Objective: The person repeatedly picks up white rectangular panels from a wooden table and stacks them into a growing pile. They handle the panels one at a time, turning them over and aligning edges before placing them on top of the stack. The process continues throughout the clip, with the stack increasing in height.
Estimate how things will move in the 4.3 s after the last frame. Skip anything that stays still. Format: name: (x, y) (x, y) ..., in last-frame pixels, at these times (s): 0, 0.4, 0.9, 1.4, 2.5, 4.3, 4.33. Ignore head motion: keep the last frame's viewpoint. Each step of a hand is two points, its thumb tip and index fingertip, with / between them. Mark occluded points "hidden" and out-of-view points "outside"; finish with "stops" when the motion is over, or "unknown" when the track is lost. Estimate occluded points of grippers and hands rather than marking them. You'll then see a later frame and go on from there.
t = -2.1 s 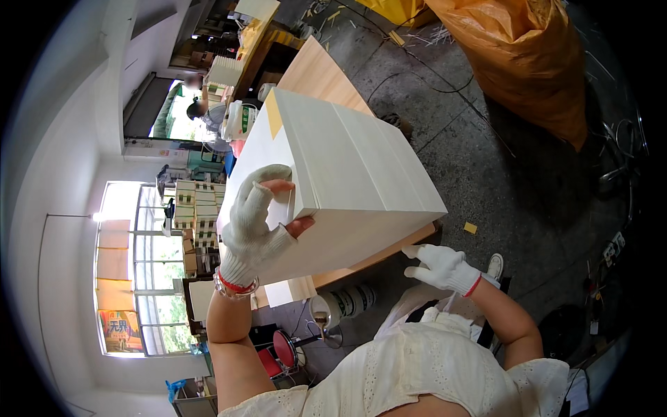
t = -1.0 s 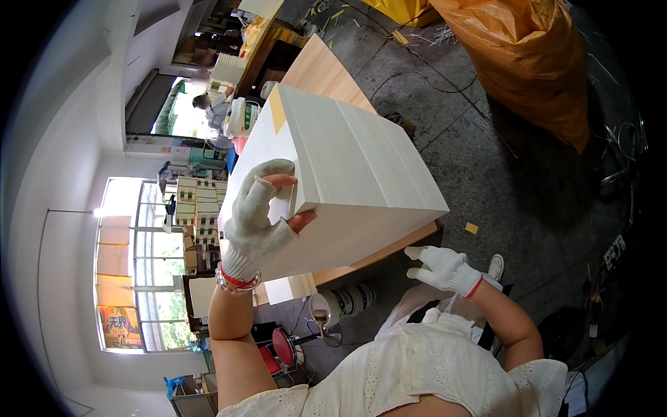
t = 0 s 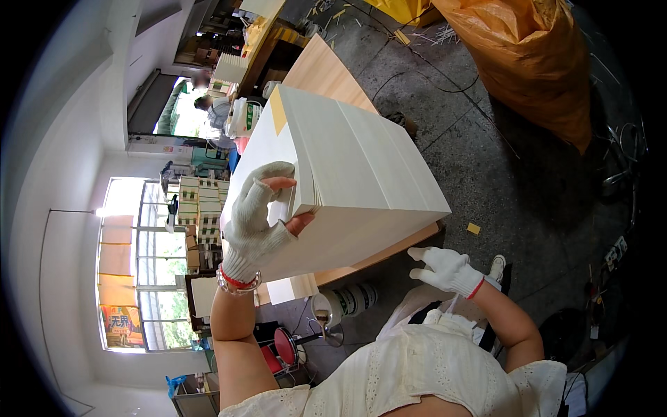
white panel of paper sheets: (257, 178) (256, 176) (256, 175) (257, 174) (259, 174) (258, 193) (257, 196)
left hand: (310, 218)/(292, 182) (306, 217)/(289, 181) (303, 217)/(287, 182) (275, 206)/(286, 182) (249, 109)/(242, 97) (247, 123)/(241, 101) (247, 121)/(240, 100)
right hand: (415, 272)/(416, 251) (415, 273)/(416, 250) (415, 272)/(417, 249) (417, 264)/(419, 244) (425, 226)/(424, 207) (406, 120)/(385, 97) (387, 116)/(365, 94)

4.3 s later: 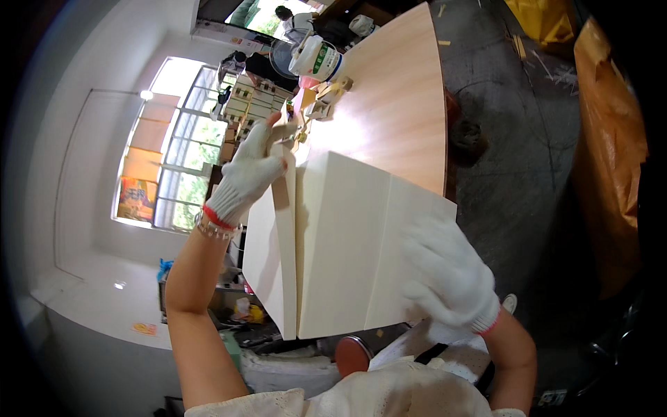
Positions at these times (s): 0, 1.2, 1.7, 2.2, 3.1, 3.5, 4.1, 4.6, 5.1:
white panel of paper sheets: (271, 238) (228, 255) (200, 218) (205, 206) (266, 221) (294, 223) (285, 227) (273, 230) (276, 230)
left hand: (278, 163)/(283, 111) (252, 259)/(246, 248) (172, 223)/(169, 213) (193, 205)/(188, 198) (276, 203)/(265, 192) (292, 204)/(296, 201) (286, 212)/(290, 205) (287, 251)/(283, 244) (290, 251)/(287, 245)
right hand: (411, 282)/(408, 247) (304, 292)/(303, 277) (289, 272)/(285, 258) (256, 269)/(248, 258) (296, 240)/(302, 230) (304, 244)/(322, 236) (300, 252)/(316, 235) (305, 267)/(300, 249) (307, 268)/(303, 253)

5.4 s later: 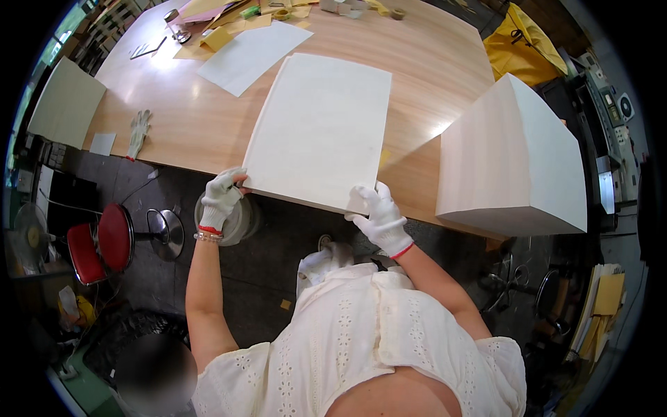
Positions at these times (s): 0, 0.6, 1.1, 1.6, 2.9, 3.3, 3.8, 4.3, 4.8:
white panel of paper sheets: (320, 130) (366, 131) stops
white panel of paper sheets: (547, 154) (547, 154) (547, 154) (547, 150) (536, 142) (528, 136) (512, 13) (388, 2) outside
left hand: (242, 190)/(244, 176) (276, 148)/(282, 113) (570, 219)/(584, 215) (563, 215)/(574, 208) (570, 212)/(580, 210) (570, 210)/(582, 200) unknown
right hand: (350, 218)/(358, 188) (409, 249)/(410, 224) (483, 261)/(483, 243) (497, 263)/(498, 242) (579, 240)/(574, 223) (592, 237)/(587, 220) (582, 237)/(579, 213) (500, 209)/(521, 186) (461, 187)/(510, 127)

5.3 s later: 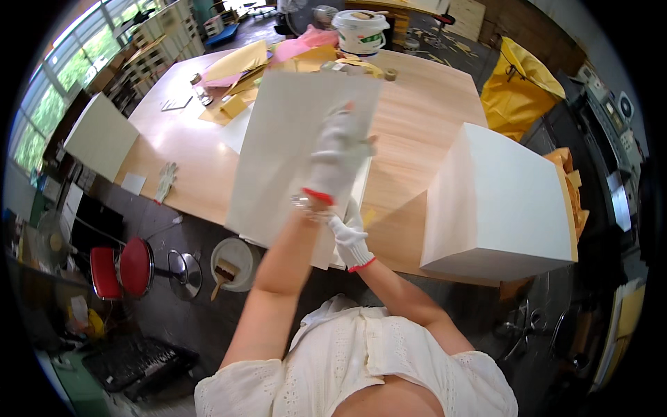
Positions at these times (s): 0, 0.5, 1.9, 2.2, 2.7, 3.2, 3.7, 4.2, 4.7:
white panel of paper sheets: (300, 162) (304, 188) (315, 189) (315, 190) (306, 207) stops
left hand: (364, 136)/(346, 104) (265, 154)/(265, 159) (242, 234)/(246, 220) (240, 236)/(245, 222) (235, 234)/(233, 213) (519, 240)/(545, 229) (554, 254)/(566, 244) stops
right hand: (328, 213)/(338, 195) (331, 218)/(349, 215) (338, 266)/(340, 235) (335, 265)/(338, 237) (338, 278)/(339, 253) (446, 301)/(449, 280) (490, 306)/(497, 287) stops

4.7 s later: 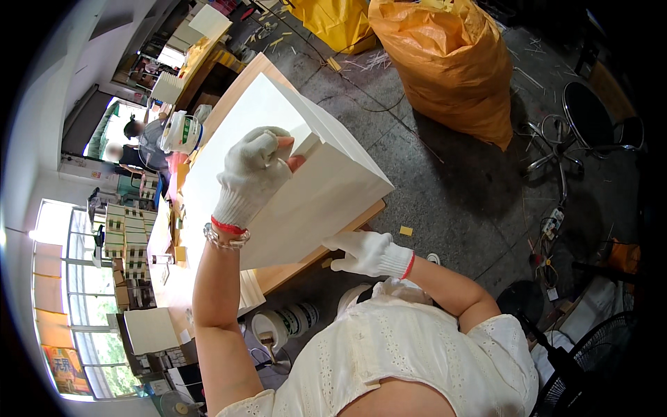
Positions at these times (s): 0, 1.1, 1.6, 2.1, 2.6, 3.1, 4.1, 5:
white panel of paper sheets: (240, 160) (233, 166) (220, 157) (140, 236) (154, 226) (126, 262) (226, 269) (227, 269)
left hand: (296, 163)/(284, 148) (292, 170)/(286, 146) (216, 148)/(204, 133) (96, 273)/(93, 269) (105, 263)/(103, 258) (114, 295)/(111, 299) (201, 271)/(203, 268) (198, 270)/(201, 266)
right hand: (336, 265)/(330, 243) (305, 166)/(294, 168) (298, 178)/(295, 155) (218, 277)/(201, 263) (226, 282)/(208, 266) (182, 300)/(165, 274) (229, 283)/(244, 270) (219, 265)/(239, 258)

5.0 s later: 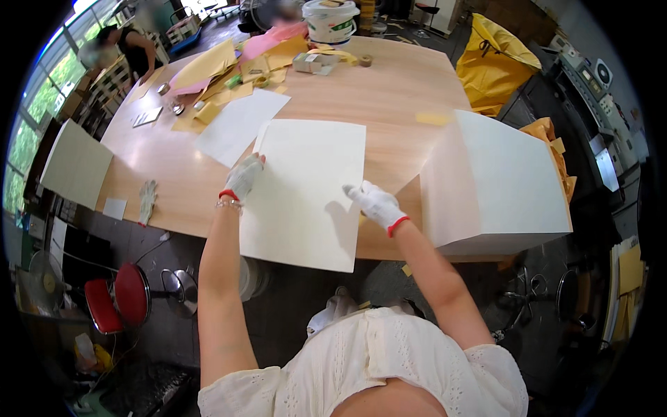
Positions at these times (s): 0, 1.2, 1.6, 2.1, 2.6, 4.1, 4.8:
white panel of paper sheets: (304, 191) (300, 191) (299, 193) (333, 185) stops
white panel of paper sheets: (509, 175) (509, 175) (509, 175) (509, 175) (509, 175) (518, 171) (484, 64)
left hand: (261, 157)/(255, 153) (235, 252)/(236, 239) (235, 251)/(235, 243) (217, 248)/(213, 228) (529, 219)/(548, 212) (552, 225)/(569, 214) (577, 97)/(572, 90)
right hand: (345, 189)/(361, 199) (340, 268)/(339, 236) (338, 269)/(338, 240) (356, 277)/(357, 252) (456, 278)/(451, 262) (567, 245)/(558, 229) (535, 249)/(542, 229)

